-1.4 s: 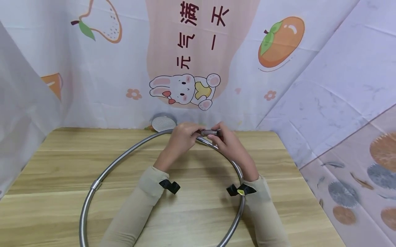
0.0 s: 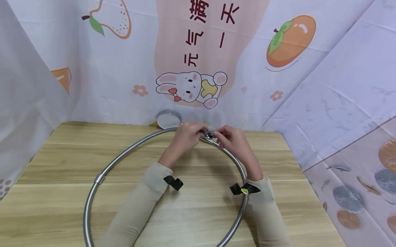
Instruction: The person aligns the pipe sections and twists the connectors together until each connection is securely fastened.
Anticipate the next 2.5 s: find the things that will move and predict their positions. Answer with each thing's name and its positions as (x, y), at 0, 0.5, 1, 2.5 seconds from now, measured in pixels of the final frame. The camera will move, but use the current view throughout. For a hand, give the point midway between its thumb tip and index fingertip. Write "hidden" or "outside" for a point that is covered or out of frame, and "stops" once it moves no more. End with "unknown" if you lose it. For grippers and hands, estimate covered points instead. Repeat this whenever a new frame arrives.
chrome pipe connector: (209, 135) (210, 143) (208, 145) (208, 154)
left hand: (205, 131) (204, 140) (200, 145) (201, 152)
right hand: (212, 135) (213, 146) (211, 153) (212, 157)

